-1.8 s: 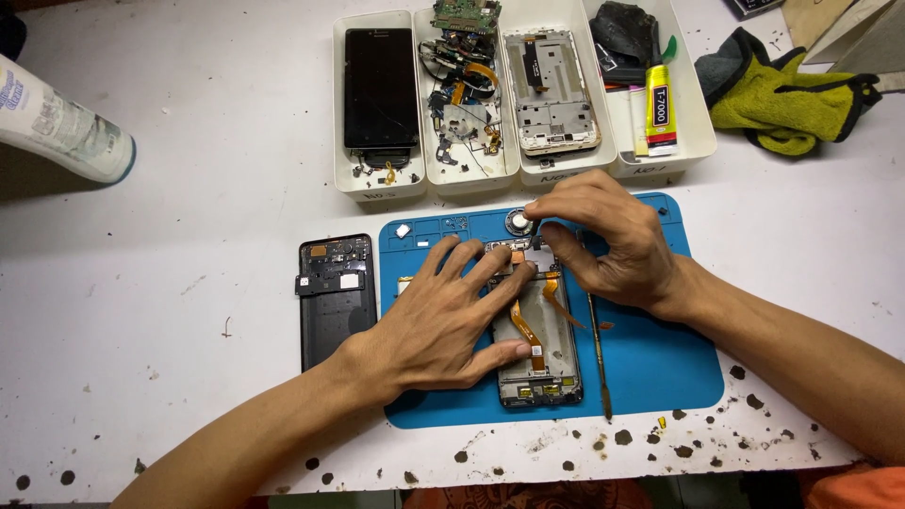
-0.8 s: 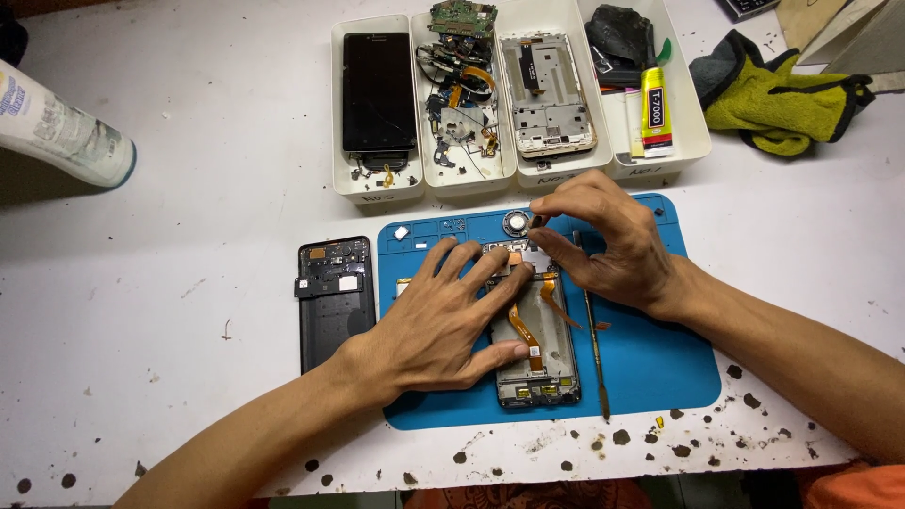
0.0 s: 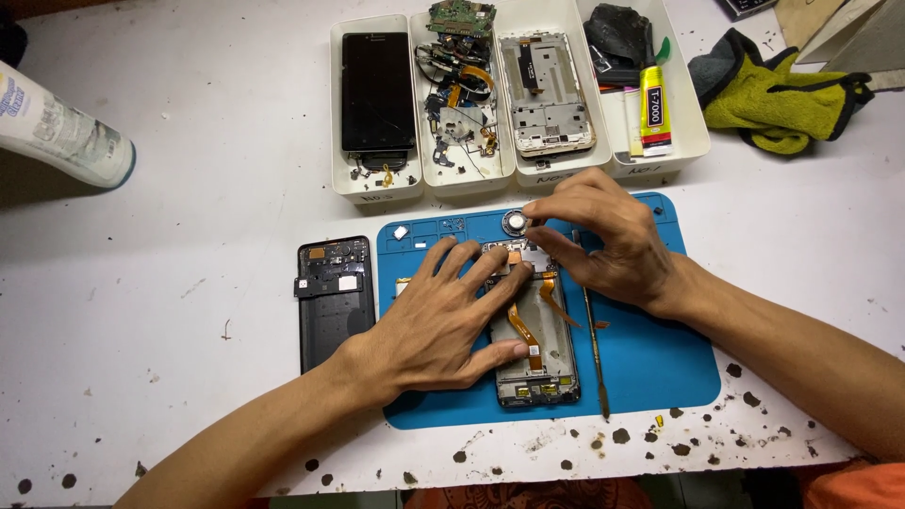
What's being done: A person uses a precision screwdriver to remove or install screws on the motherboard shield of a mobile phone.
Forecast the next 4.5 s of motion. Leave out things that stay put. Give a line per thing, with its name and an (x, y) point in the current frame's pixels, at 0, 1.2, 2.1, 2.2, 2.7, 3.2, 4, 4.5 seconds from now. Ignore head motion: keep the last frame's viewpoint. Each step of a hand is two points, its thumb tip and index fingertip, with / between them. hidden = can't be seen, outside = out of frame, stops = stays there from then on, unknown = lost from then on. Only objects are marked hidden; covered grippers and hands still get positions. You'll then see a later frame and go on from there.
black precision screwdriver: (527, 230) (525, 231) (529, 228) (530, 228) (531, 226) (569, 200) (564, 220) (549, 229)
left hand: (531, 344)/(525, 269) (531, 344)/(526, 270) (531, 344)/(526, 270) (532, 345)/(527, 269) (532, 344)/(526, 272) (506, 301)/(506, 240) (521, 288)/(509, 241) (521, 289)/(511, 244)
right hand: (532, 227)/(523, 208) (530, 224)/(519, 213) (530, 224)/(525, 210) (529, 223)/(526, 210) (529, 226)/(530, 213) (581, 196)/(584, 185) (583, 224)/(569, 222) (567, 231)/(552, 231)

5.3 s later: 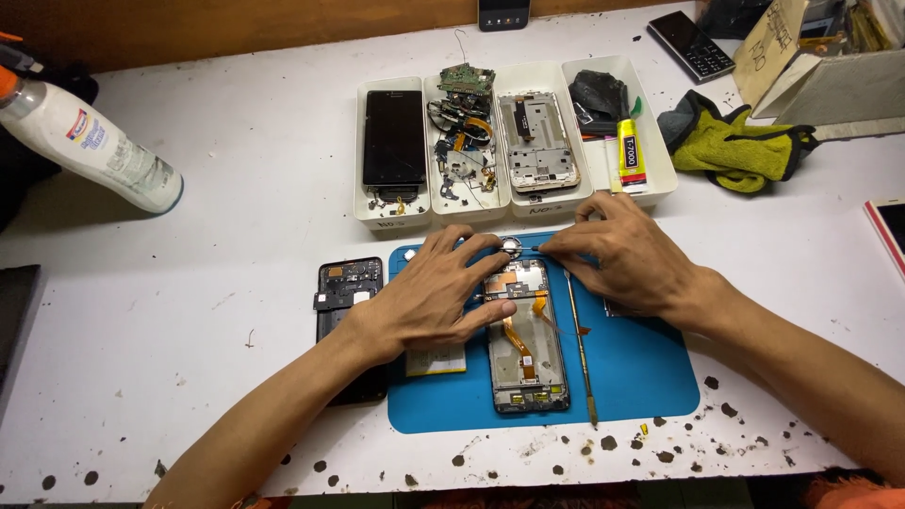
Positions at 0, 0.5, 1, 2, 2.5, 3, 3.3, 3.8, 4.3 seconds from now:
black precision screwdriver: (544, 250) (535, 252) (556, 250) (547, 299) stops
left hand: (513, 302)/(506, 264) (514, 304)/(508, 262) (515, 304)/(507, 264) (493, 281)/(507, 263) stops
right hand: (563, 255)/(551, 255) (549, 256)/(536, 255) (569, 252)/(560, 251) (571, 300)/(553, 295) (758, 454)/(793, 467) unknown

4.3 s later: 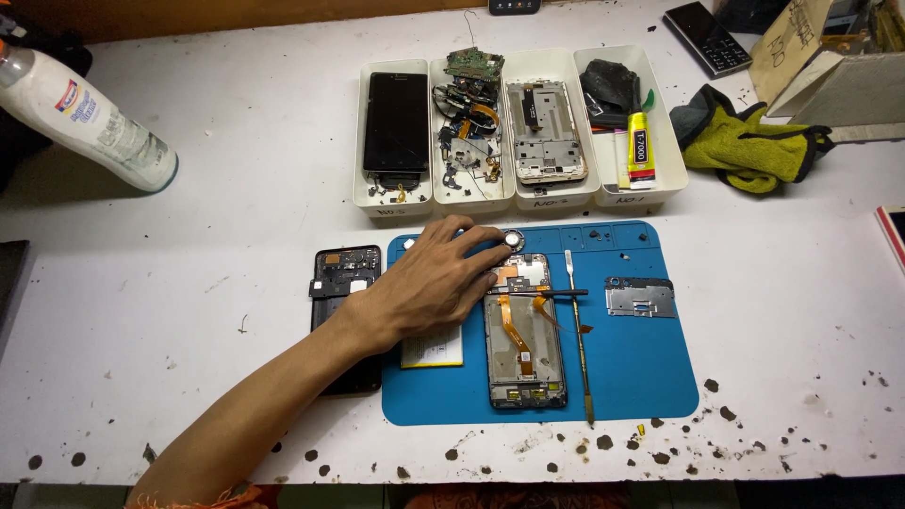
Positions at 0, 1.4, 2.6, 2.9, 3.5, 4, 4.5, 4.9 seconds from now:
black precision screwdriver: (552, 293) (562, 245) (556, 242) (557, 244) (556, 242) (586, 240) (568, 244) (560, 248)
left hand: (491, 276)/(508, 254) (493, 277)/(512, 253) (494, 275)/(512, 253) (494, 276)/(513, 253) (493, 275)/(511, 252) (495, 275)/(509, 252) (403, 230)/(413, 259) (405, 270)/(405, 292)
right hand: (775, 392)/(781, 382) (577, 254)/(570, 244) (565, 246)/(557, 237) (568, 250)/(559, 239) (569, 245)/(562, 239) (585, 235)/(571, 213) (570, 248)/(555, 221) (565, 253)/(546, 228)

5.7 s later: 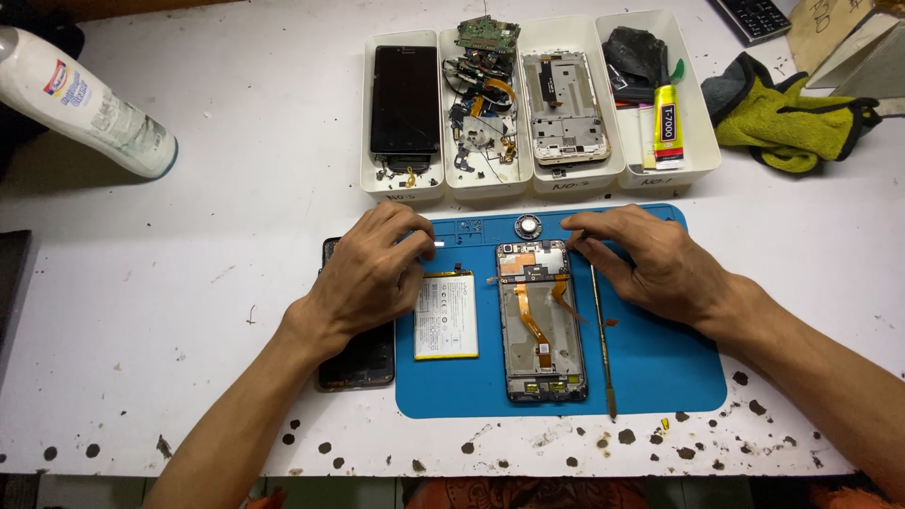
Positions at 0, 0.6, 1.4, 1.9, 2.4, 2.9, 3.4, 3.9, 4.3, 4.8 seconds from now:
black precision screwdriver: (577, 238) (583, 233) (475, 196) (474, 205) (474, 205) (513, 229) (530, 263) stops
left hand: (404, 252)/(422, 262) (408, 256)/(427, 263) (433, 268)/(444, 271) (435, 269)/(443, 269) (435, 270)/(441, 272) (436, 269)/(444, 270) (482, 297)/(494, 269) stops
right hand: (583, 241)/(560, 218) (586, 238)/(567, 218) (480, 198)/(475, 185) (478, 205)/(468, 194) (478, 205)/(466, 196) (522, 228)/(515, 215) (547, 262)/(546, 247) (544, 267)/(541, 253) stops

